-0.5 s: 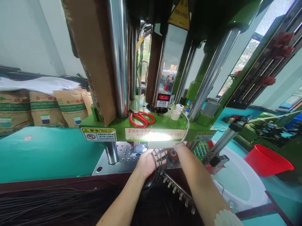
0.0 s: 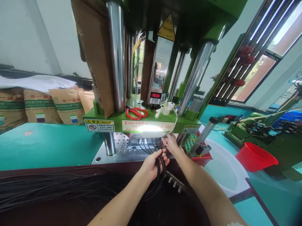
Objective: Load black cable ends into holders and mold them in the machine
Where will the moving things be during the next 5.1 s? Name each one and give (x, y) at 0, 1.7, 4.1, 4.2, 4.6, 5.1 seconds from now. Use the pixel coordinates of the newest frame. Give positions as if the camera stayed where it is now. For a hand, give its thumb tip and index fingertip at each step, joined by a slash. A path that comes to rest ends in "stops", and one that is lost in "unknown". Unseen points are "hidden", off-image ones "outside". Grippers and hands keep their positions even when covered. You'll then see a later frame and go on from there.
bunch of black cables: (159, 162) (88, 142) stops
bunch of black cables: (169, 192) (160, 194) (152, 159) stops
metal cable holder bar: (173, 179) (166, 173) hidden hidden hidden hidden
metal cable holder bar: (152, 139) (155, 155) hidden hidden hidden hidden
right hand: (165, 130)/(162, 132) (183, 183)/(179, 177) (156, 139)/(155, 141) (157, 139)/(156, 141) (157, 138)/(156, 137) (154, 138)/(153, 137)

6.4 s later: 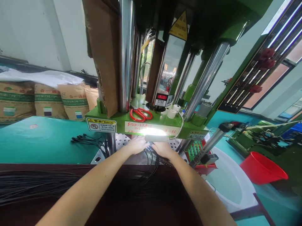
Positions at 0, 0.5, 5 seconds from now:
bunch of black cables: (153, 160) (153, 162) (151, 170)
right hand: (153, 144)/(152, 143) (149, 145)/(151, 141) outside

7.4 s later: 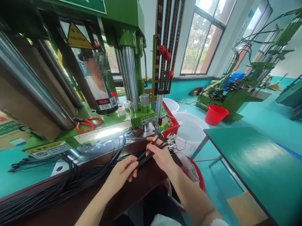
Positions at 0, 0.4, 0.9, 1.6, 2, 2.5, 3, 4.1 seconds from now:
bunch of black cables: (144, 156) (146, 156) (149, 152) (141, 191) (148, 179) (147, 178) (147, 179) (140, 169)
metal cable holder bar: (136, 138) (136, 138) (136, 138) (136, 138) (136, 138) (136, 138) (136, 138) (144, 151)
left hand: (138, 161)/(139, 165) (137, 158)/(139, 159) (136, 158)/(138, 154) unknown
right hand: (149, 145)/(149, 138) (152, 146)/(153, 140) (162, 139)/(164, 141) (139, 184)/(137, 184) (147, 156)/(137, 151) (144, 155)/(136, 153) (139, 163)/(130, 160) (154, 158)/(148, 152)

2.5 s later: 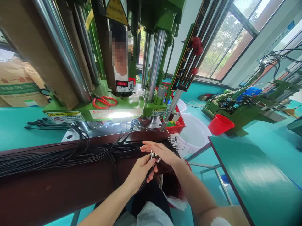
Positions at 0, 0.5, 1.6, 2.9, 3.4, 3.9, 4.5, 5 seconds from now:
bunch of black cables: (150, 168) (150, 169) (144, 157) (144, 157) (134, 158) (139, 157) (129, 160) (136, 161)
metal cable holder bar: (146, 129) (146, 129) (150, 142) (152, 143) (150, 142) (149, 144) (150, 145) (145, 145)
left hand: (156, 157)/(156, 163) (159, 160)/(158, 165) (153, 152)/(149, 157) (155, 153)/(150, 158) (143, 151)/(142, 152) (149, 152)/(144, 157) (133, 145)/(136, 148) (145, 150)/(142, 156)
right hand: (152, 146)/(143, 142) (146, 151)/(137, 146) (159, 150)/(153, 144) (160, 151)/(155, 144) (158, 153)/(153, 146) (157, 153)/(152, 147) (157, 153)/(153, 146) (156, 154)/(151, 148)

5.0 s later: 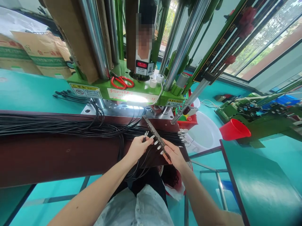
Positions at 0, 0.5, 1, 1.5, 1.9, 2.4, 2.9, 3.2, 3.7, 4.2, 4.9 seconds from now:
bunch of black cables: (144, 148) (144, 152) (144, 152) (144, 152) (143, 151) (143, 152) (142, 152) (152, 149) (146, 137) (146, 133) (146, 133)
metal cable holder bar: (156, 134) (155, 136) (154, 136) (152, 136) (151, 136) (149, 136) (148, 137) (161, 135) (141, 124) (145, 123) (145, 123)
left hand: (154, 139)/(151, 143) (144, 133)/(145, 138) (148, 135)/(144, 143) (148, 136)/(143, 146) (143, 132)/(141, 141) (143, 133)/(138, 142) (142, 132)/(137, 142) (145, 137)/(146, 132) (118, 123)/(121, 123) (131, 119)/(129, 123) (130, 120)/(128, 124)
right hand: (165, 145)/(160, 139) (164, 147)/(159, 139) (164, 147)/(159, 140) (164, 148)/(158, 141) (163, 148)/(158, 141) (163, 148)/(157, 141) (160, 152)/(156, 142) (172, 148)/(167, 141) (159, 126)/(152, 124) (162, 119)/(159, 119) (161, 119)/(158, 119)

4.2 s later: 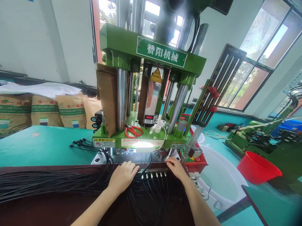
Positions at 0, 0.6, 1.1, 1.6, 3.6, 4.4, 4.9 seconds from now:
bunch of black cables: (146, 161) (146, 161) (146, 161) (146, 161) (148, 156) (58, 164) (71, 143)
metal cable holder bar: hidden hidden hidden hidden (147, 143) (149, 153) (148, 157)
left hand: (138, 167)/(134, 171) (136, 168)/(133, 172) (136, 168)/(134, 172) (135, 167)/(133, 172) (151, 146)/(154, 147) (84, 152)/(87, 154) (79, 139)/(76, 146)

